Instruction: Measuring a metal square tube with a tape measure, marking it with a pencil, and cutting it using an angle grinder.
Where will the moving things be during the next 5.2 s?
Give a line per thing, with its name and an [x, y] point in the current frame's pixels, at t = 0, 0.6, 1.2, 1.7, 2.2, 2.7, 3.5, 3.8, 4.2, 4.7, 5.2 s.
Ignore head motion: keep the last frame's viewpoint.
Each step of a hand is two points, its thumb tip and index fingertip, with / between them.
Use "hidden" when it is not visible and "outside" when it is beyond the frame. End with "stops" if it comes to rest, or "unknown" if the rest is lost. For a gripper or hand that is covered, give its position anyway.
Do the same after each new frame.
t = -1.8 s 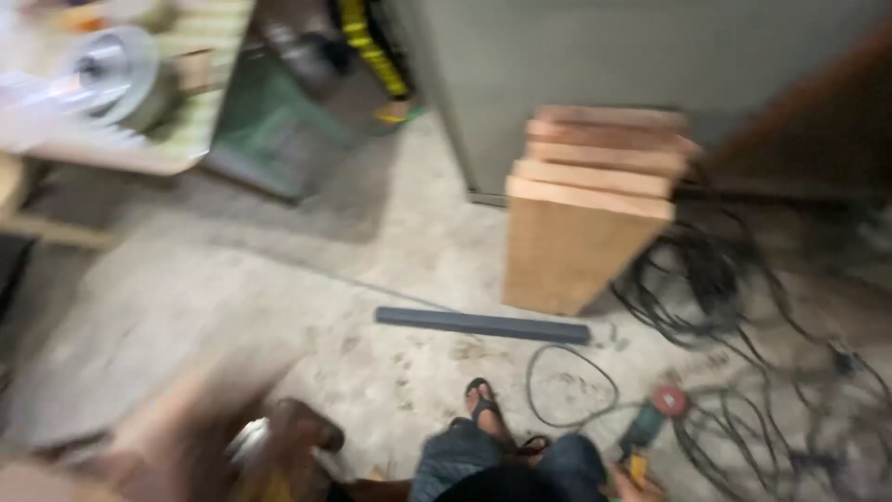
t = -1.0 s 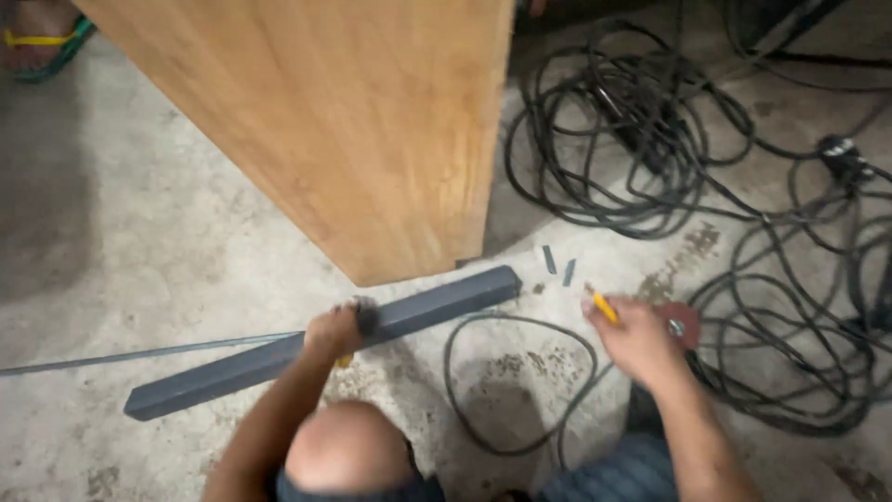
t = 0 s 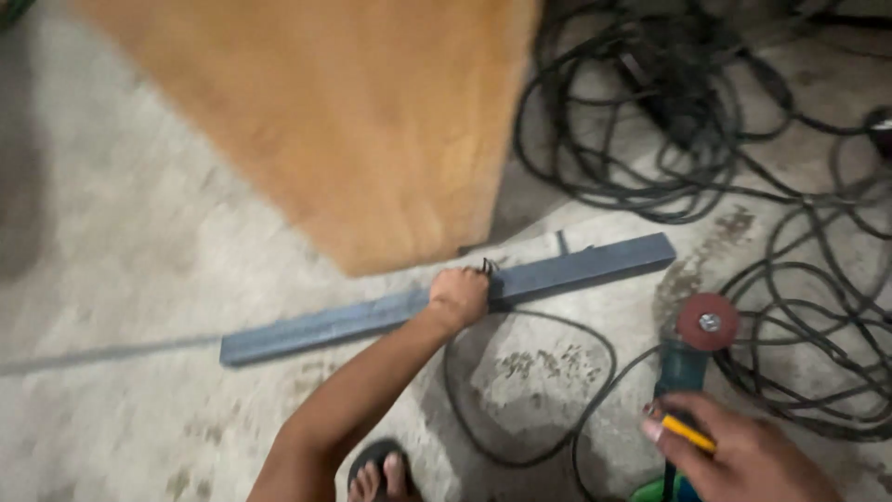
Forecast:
gray metal square tube: [449, 300] [473, 285] stops
yellow tape measure: [488, 283] [523, 324] [456, 349] [408, 331] [405, 328] [405, 341] [415, 349] [416, 347] [416, 356] [406, 356] hidden
yellow pencil: [686, 432] [599, 283] [641, 297] [609, 315] [600, 324] [620, 292] [542, 260] [542, 259] [541, 261] [529, 268] [490, 260]
left hand: [479, 294]/[479, 291] [594, 247]/[559, 230] [507, 331]/[499, 332] [451, 304]/[434, 320] [452, 302]/[432, 319] [454, 304]/[427, 319] [451, 305]/[435, 317] [453, 305]/[436, 319] [463, 314]/[448, 333] [443, 309]/[424, 327] [422, 313]/[408, 329]
right hand: [644, 411]/[660, 405] [569, 297]/[574, 308] [624, 304]/[627, 312] [593, 318]/[594, 332] [581, 324]/[579, 347] [595, 278]/[591, 300] [518, 269]/[516, 261] [517, 267]/[515, 259] [514, 267]/[514, 259] [505, 279]/[504, 267] [473, 278]/[473, 271]

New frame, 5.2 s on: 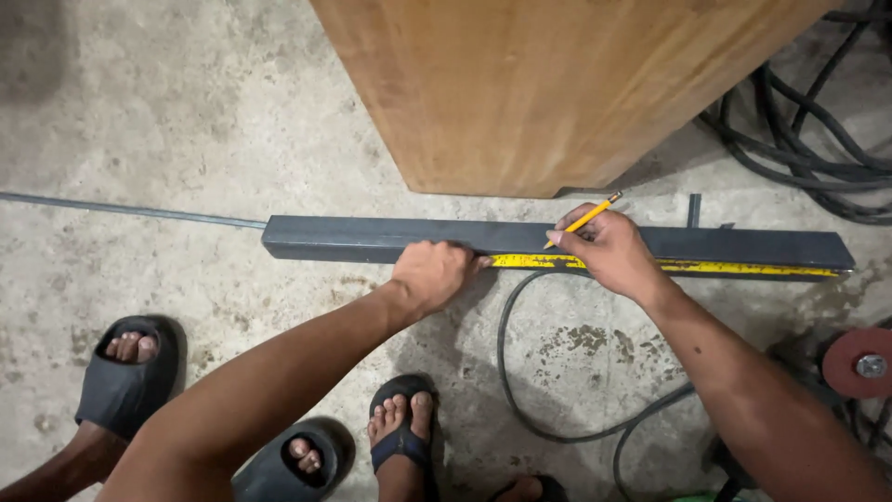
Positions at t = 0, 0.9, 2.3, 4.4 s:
yellow tape measure: hidden hidden [452, 357] [413, 313]
yellow pencil: [585, 219] [581, 221] [642, 398] hidden
left hand: [483, 264]/[459, 275] [481, 262]/[457, 275] [509, 354]/[515, 320] [384, 234]/[394, 203]
right hand: [557, 236]/[558, 226] [555, 241]/[555, 232] [625, 427]/[627, 424] outside

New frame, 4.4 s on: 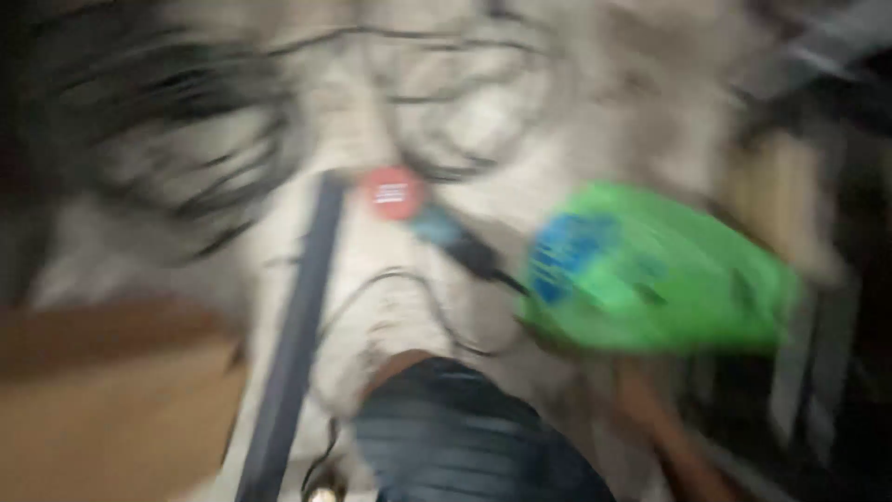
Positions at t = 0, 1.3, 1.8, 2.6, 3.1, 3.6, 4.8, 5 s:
gray metal square tube: [295, 342] [295, 376] [312, 361] [314, 345] [269, 418] [269, 418] [351, 299] [352, 298]
teal angle grinder with red disc: [438, 226] [498, 266] [501, 274] [507, 291] [322, 301] [364, 285] [420, 272] [417, 275]
left hand: outside/[233, 487] [291, 490]/[252, 466] [300, 453]/[275, 433] [301, 382]/[286, 365] [416, 430]/[318, 338] [452, 398]/[371, 333] [332, 350]/[307, 339] [341, 345]/[311, 339]
right hand: [632, 337]/[632, 338] [491, 292]/[499, 268] unknown

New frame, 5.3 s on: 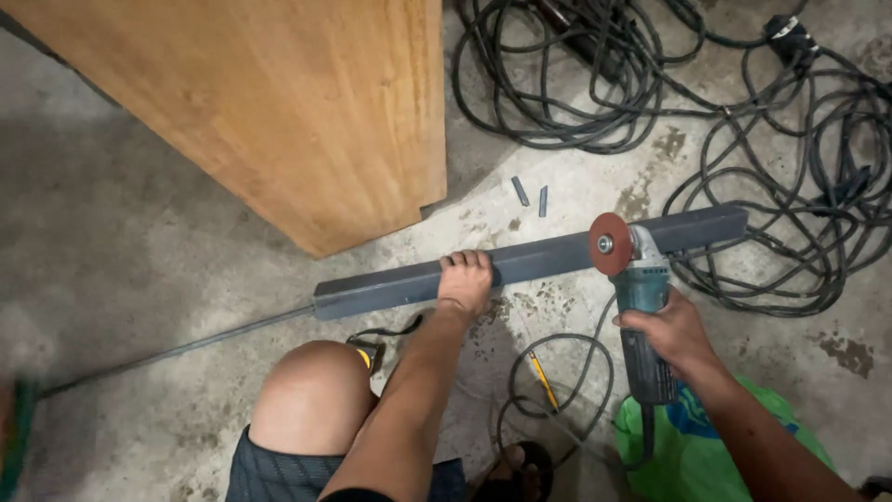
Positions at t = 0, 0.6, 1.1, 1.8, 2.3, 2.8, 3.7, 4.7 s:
teal angle grinder with red disc: [641, 297] [605, 297] [602, 296] [600, 292] [602, 291] [598, 293] [599, 286] [597, 281]
left hand: [489, 294]/[476, 254] [487, 267]/[479, 251] [489, 269]/[481, 250] [492, 296]/[478, 252] [489, 278]/[477, 250] [488, 272]/[478, 250] [500, 301]/[480, 255] [502, 296]/[489, 253]
right hand: [613, 320]/[635, 300] [588, 326]/[606, 304] [585, 329]/[605, 307] [577, 323]/[597, 306] [579, 321]/[605, 299] [576, 323]/[604, 299] [572, 315]/[597, 303] [595, 306]/[600, 292]

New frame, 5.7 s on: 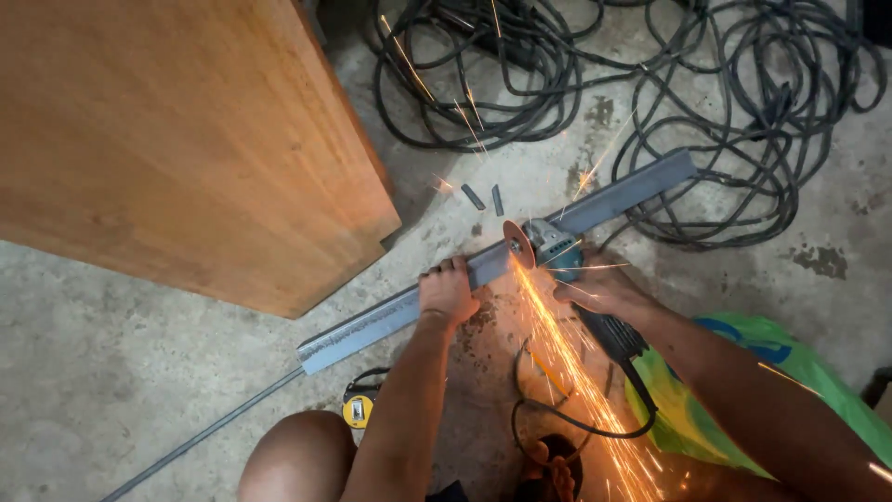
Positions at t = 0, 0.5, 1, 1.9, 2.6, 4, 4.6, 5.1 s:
right hand: [549, 306]/[568, 283] [548, 299]/[566, 273] [546, 300]/[574, 270] [560, 304]/[575, 288] [559, 315]/[578, 286] [544, 298]/[565, 260] [562, 315]/[574, 294] [557, 295]/[573, 293]

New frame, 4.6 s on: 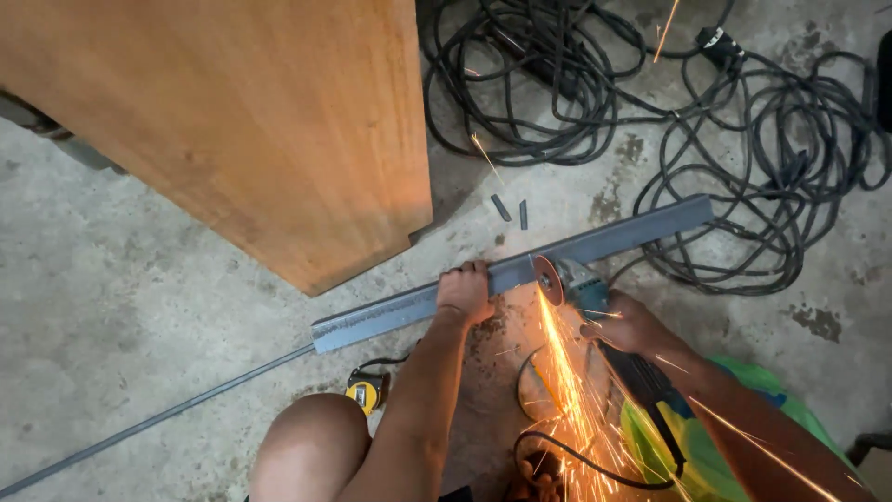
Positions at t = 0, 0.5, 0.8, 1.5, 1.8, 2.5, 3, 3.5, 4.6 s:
teal angle grinder with red disc: [590, 300] [586, 282] [588, 271] [585, 294] stops
left hand: [497, 300]/[478, 271] [499, 298]/[477, 276] [494, 301]/[490, 275] [499, 301]/[482, 271] [491, 289]/[479, 270] [481, 270]/[477, 270] [482, 273]/[478, 269] stops
right hand: [576, 336]/[588, 318] [573, 316]/[588, 317] [430, 263]/[438, 261] [578, 322]/[583, 303] [570, 342]/[597, 311] [566, 336]/[592, 313] [577, 329]/[594, 327] [587, 330]/[591, 317] [577, 332]/[596, 316]

